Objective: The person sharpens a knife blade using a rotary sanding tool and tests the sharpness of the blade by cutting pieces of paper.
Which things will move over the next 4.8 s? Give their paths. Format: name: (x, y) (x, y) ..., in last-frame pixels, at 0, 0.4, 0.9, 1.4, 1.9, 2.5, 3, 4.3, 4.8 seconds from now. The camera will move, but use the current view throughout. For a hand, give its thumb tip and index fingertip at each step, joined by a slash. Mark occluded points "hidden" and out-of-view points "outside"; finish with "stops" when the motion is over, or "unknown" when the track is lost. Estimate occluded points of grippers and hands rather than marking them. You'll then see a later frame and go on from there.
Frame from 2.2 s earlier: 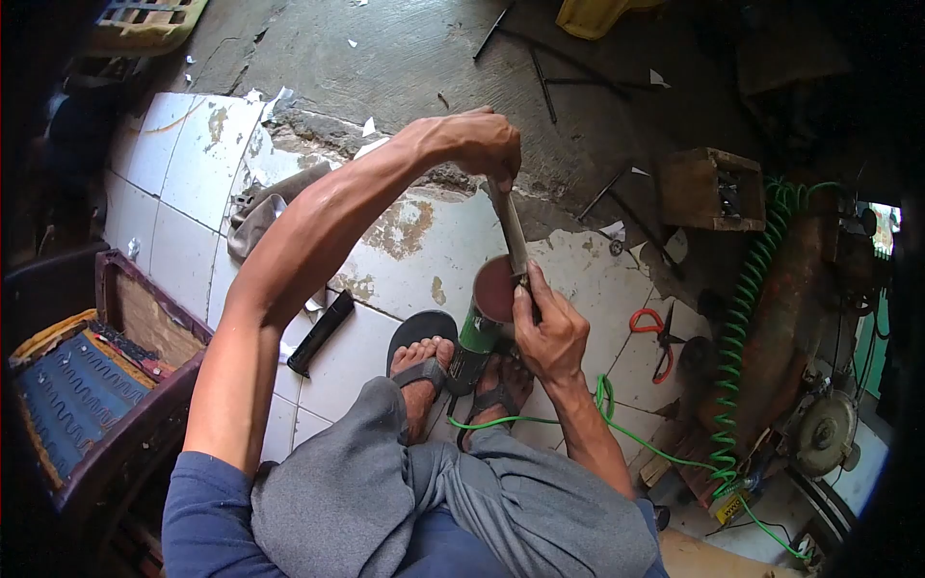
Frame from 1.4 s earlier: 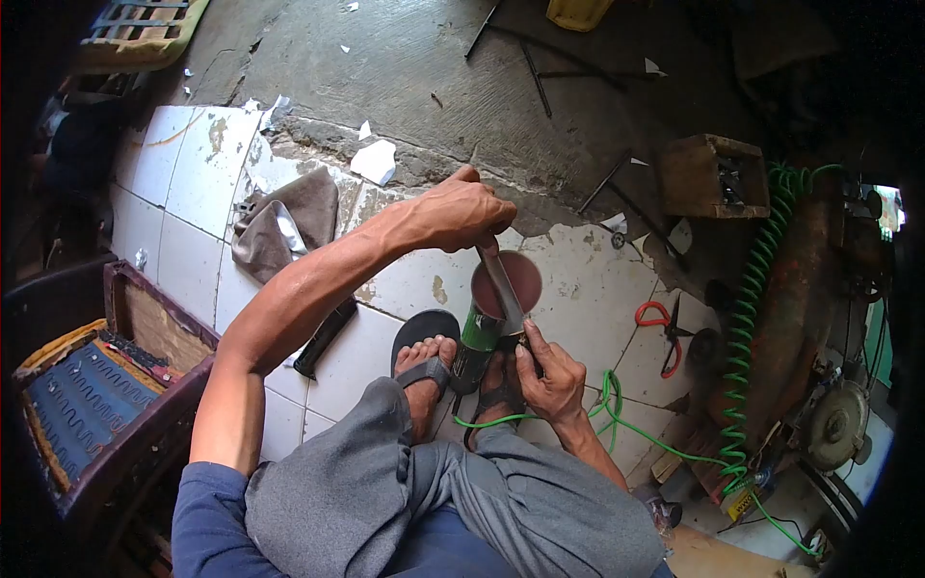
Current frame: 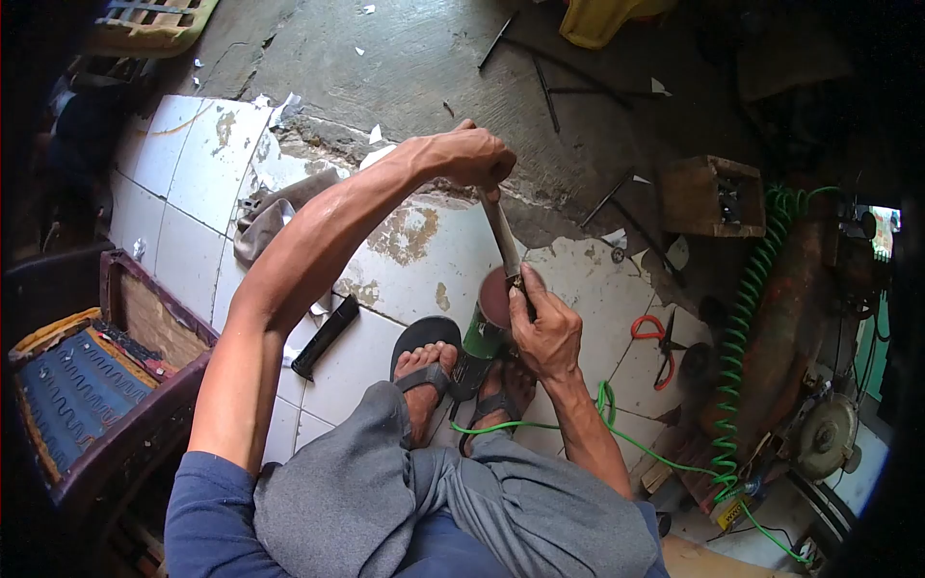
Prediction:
knife with black handle: (507, 253) (568, 209) (554, 222) (550, 225) (542, 224) (544, 225) (543, 224) (483, 172) (476, 166)
white piece of paper: (376, 156) (376, 156) (376, 156) (376, 156) (376, 156) (376, 156) (376, 156) (452, 178) (528, 174)
left hand: (494, 187)/(489, 176) (529, 141)/(540, 142) (534, 191)/(538, 182) (538, 194)/(538, 181) (544, 187)/(533, 186) (547, 186)/(538, 186) (543, 171)/(538, 182) (454, 165)/(447, 151) (484, 174)/(478, 176)
right hand: (517, 291)/(527, 260) (595, 258)/(556, 232) (576, 258)/(542, 239) (570, 260)/(543, 232) (565, 273)/(537, 237) (570, 276)/(537, 239) (573, 273)/(538, 242) (527, 237)/(549, 202) (528, 229)/(546, 205)

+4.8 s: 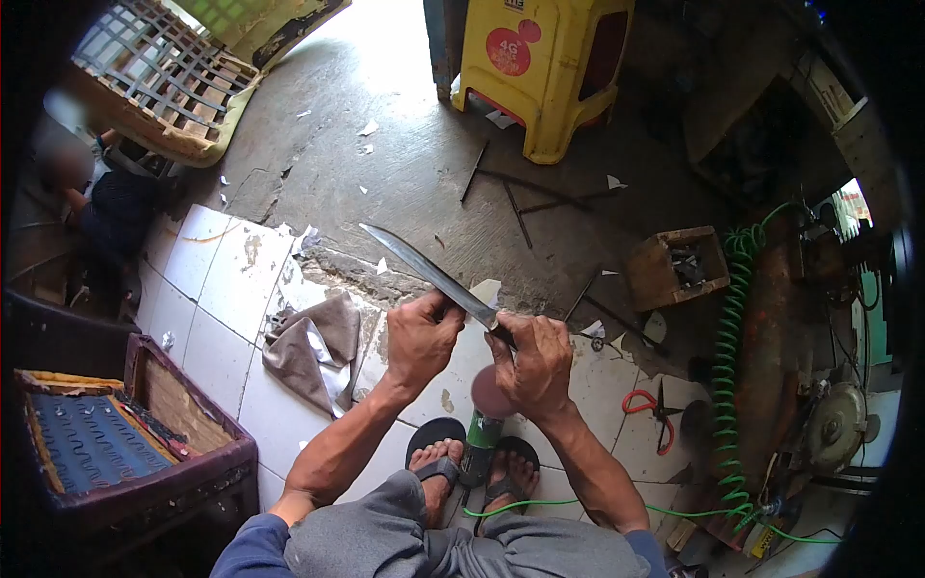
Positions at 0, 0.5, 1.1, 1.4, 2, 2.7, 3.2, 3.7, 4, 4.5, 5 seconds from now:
knife with black handle: (454, 292) (450, 287) (472, 296) (450, 287) (552, 308) (570, 223) (470, 262) (445, 283) (451, 283) (543, 267) (455, 279)
white piece of paper: (481, 295) (484, 292) (477, 277) (490, 290) (452, 268) (486, 307) (472, 282) (479, 272) (476, 272) (460, 281) (487, 284)
left hand: (461, 296)/(459, 299) (464, 296)/(459, 298) (457, 289)/(452, 275) (468, 305)/(468, 291) (428, 280)/(424, 267) (458, 298)/(460, 291) (453, 285)/(447, 275) (451, 290)/(452, 271) (448, 290)/(449, 271) (431, 281)/(429, 270) (464, 298)/(460, 287)
right hand: (497, 333)/(505, 313) (499, 335)/(505, 315) (518, 352)/(528, 333) (493, 340)/(506, 317) (573, 350)/(584, 335) (550, 267)/(551, 260) (500, 314)/(522, 282) (488, 331)/(507, 298) (496, 332)/(513, 300) (538, 313)/(546, 299) (493, 325)/(511, 298)

